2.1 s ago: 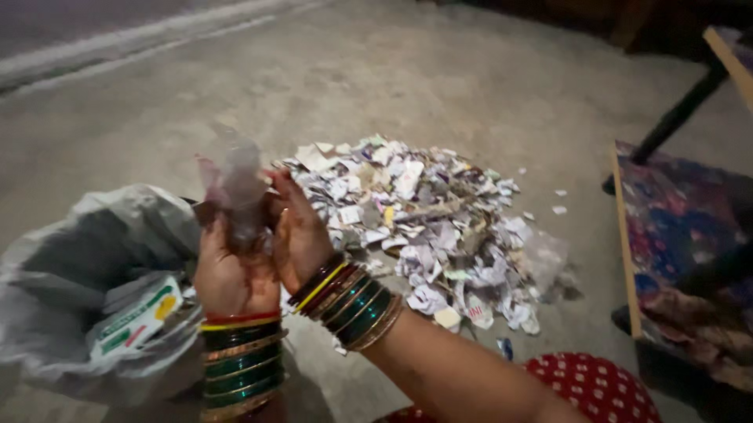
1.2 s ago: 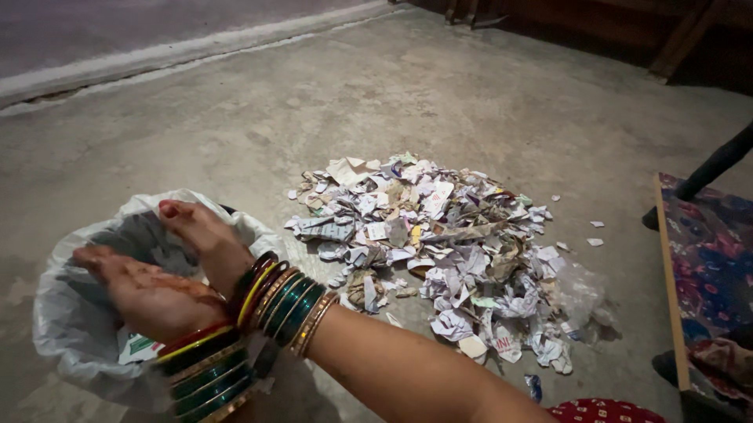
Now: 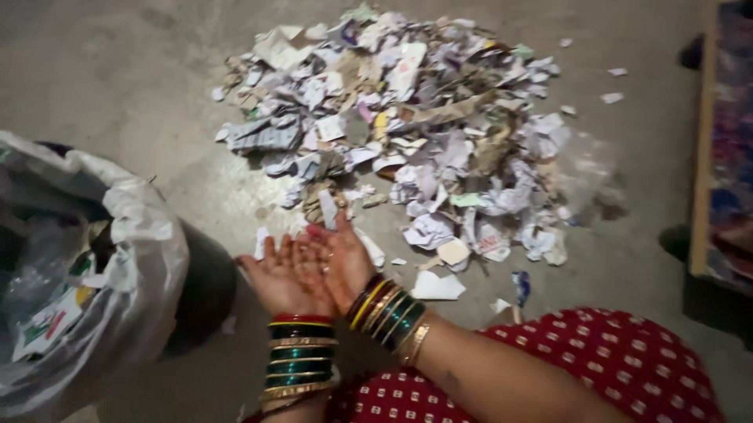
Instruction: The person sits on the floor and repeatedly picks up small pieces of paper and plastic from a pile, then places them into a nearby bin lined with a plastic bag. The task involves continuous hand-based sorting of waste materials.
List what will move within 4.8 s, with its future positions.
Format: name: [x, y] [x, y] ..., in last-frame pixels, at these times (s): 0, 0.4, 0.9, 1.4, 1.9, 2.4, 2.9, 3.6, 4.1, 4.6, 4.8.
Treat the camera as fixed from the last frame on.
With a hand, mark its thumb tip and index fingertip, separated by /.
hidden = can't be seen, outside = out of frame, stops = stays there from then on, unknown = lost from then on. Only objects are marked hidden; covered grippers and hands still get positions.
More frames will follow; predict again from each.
crumpled brown paper wad: [321, 204] [321, 204] [326, 201] [324, 237] [323, 268] [316, 252] [280, 208] [109, 229] stops
left hand: [235, 261]/[270, 234] [249, 249]/[289, 230] [254, 256]/[297, 237] [276, 254]/[302, 251] [313, 236]/[333, 230] [279, 240]/[312, 223] [220, 199]/[257, 182] outside [28, 260]/[94, 179] [317, 221]/[335, 214] [321, 224]/[323, 214]
right hand: [340, 213]/[304, 233] [334, 210]/[312, 222] [281, 228]/[296, 203] [320, 249]/[327, 229] [320, 232]/[322, 224] [367, 211]/[329, 219] [319, 177]/[290, 176] outside [197, 174]/[174, 188] [333, 227]/[347, 212] [348, 218]/[376, 191]

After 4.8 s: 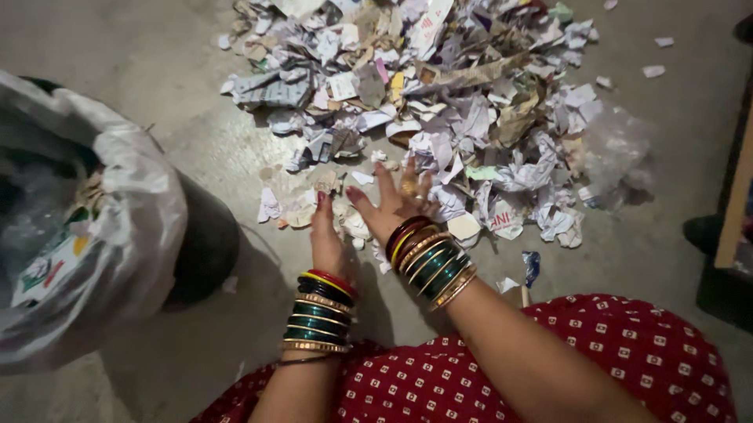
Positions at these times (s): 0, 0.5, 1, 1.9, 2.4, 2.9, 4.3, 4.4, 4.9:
crumpled white paper ball: [442, 200] [340, 213] [325, 210] [316, 203] [324, 212] [320, 222] [18, 250] stops
left hand: [320, 200]/[323, 189] [297, 215]/[315, 212] [293, 214]/[314, 205] [314, 207]/[320, 202] [324, 212]/[320, 199] [285, 214]/[310, 194] [126, 212]/[199, 207] [174, 203]/[236, 215] [292, 217]/[316, 213]
right hand: [349, 195]/[380, 166] [343, 212]/[352, 183] [324, 223]/[330, 187] [330, 201]/[329, 182] [333, 209]/[336, 195] [371, 181]/[334, 188] [208, 157]/[198, 183] [247, 171]/[235, 203] [306, 229]/[303, 215]

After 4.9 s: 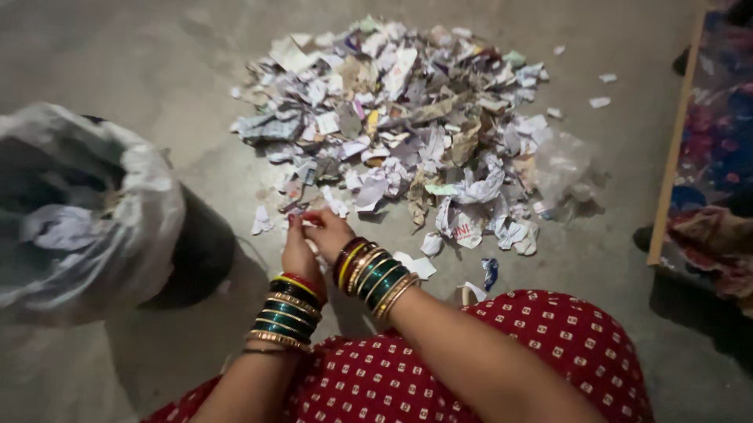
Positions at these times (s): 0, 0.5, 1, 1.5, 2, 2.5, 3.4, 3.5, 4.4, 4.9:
white and purple printed paper scraps: [371, 193] [340, 210] [335, 213] [330, 211] [334, 224] [329, 209] [304, 180] [288, 163] [99, 212] [99, 212]
left hand: [290, 215]/[312, 215] [317, 232]/[297, 219] [305, 212]/[317, 204] [317, 204]/[316, 198] [320, 213]/[310, 192] [322, 205]/[313, 189] [259, 161]/[281, 144] [228, 152]/[240, 128] [43, 150]/[84, 111] [307, 215]/[284, 220]
right hand: [300, 224]/[299, 214] [333, 243]/[332, 217] [337, 219]/[341, 202] [332, 212]/[340, 188] [344, 202]/[339, 199] [337, 215]/[342, 190] [319, 156]/[309, 147] [287, 140]/[279, 126] [153, 121]/[143, 119] [315, 212]/[324, 199]

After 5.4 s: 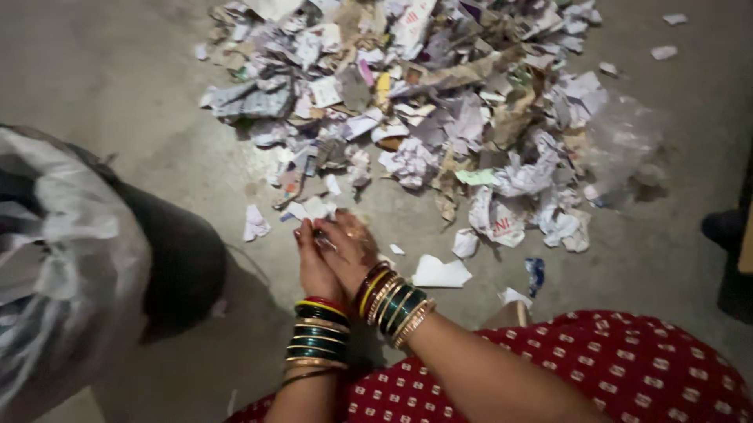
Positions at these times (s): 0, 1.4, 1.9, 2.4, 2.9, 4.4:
handful of grey and cream paper scraps: [329, 223] [326, 224] [322, 216] [288, 192] [100, 171] outside
left hand: [303, 233]/[312, 219] [280, 227]/[312, 206] [263, 223]/[306, 193] [229, 222]/[246, 181] outside [291, 233]/[271, 242]
right hand: [318, 241]/[314, 217] [361, 190]/[331, 197] [364, 183]/[327, 189] [331, 177]/[309, 183] [90, 144]/[32, 161] [295, 235]/[296, 230]

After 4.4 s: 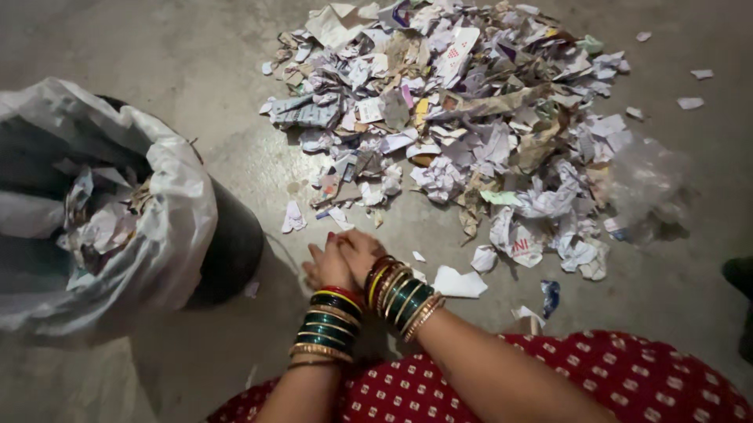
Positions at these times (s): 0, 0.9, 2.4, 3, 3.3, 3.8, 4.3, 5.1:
handful of white paper and newspaper scraps: [351, 184] [355, 205] [361, 239] [357, 236] [349, 223] [227, 162] [101, 127] [114, 228]
left hand: [334, 240]/[313, 247] [316, 218]/[350, 214] [322, 230]/[354, 210] [320, 226]/[346, 203] [298, 221]/[326, 191] [84, 186]/[119, 125] outside [8, 254]/[113, 167]
right hand: [339, 242]/[339, 238] [327, 227]/[328, 211] [411, 197]/[368, 206] [402, 200]/[368, 194] [401, 192]/[362, 178] [273, 109]/[210, 102] [73, 32]/[76, 57] [246, 93]/[194, 117]

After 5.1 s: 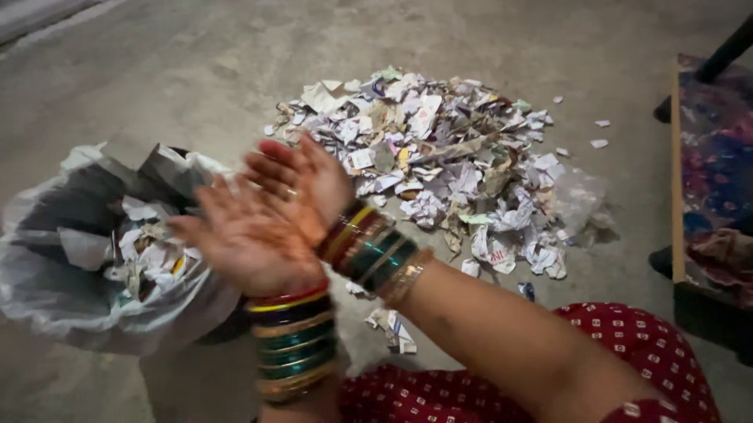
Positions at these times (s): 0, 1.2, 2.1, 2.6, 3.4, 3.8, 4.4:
crumpled white paper bunch: [424, 208] [385, 246] [347, 251] [352, 231] [212, 206] [187, 221] [147, 245]
left hand: [172, 229]/[208, 185] [346, 251]/[357, 250] [322, 242]/[336, 230] [321, 225]/[342, 204] [138, 215]/[176, 185] outside/[47, 228] [303, 245]/[345, 244]
right hand: [306, 132]/[266, 151] [401, 239]/[396, 234] [388, 212]/[346, 224] [414, 190]/[362, 195] [255, 133]/[219, 167] [156, 135]/[130, 186] [377, 215]/[337, 240]

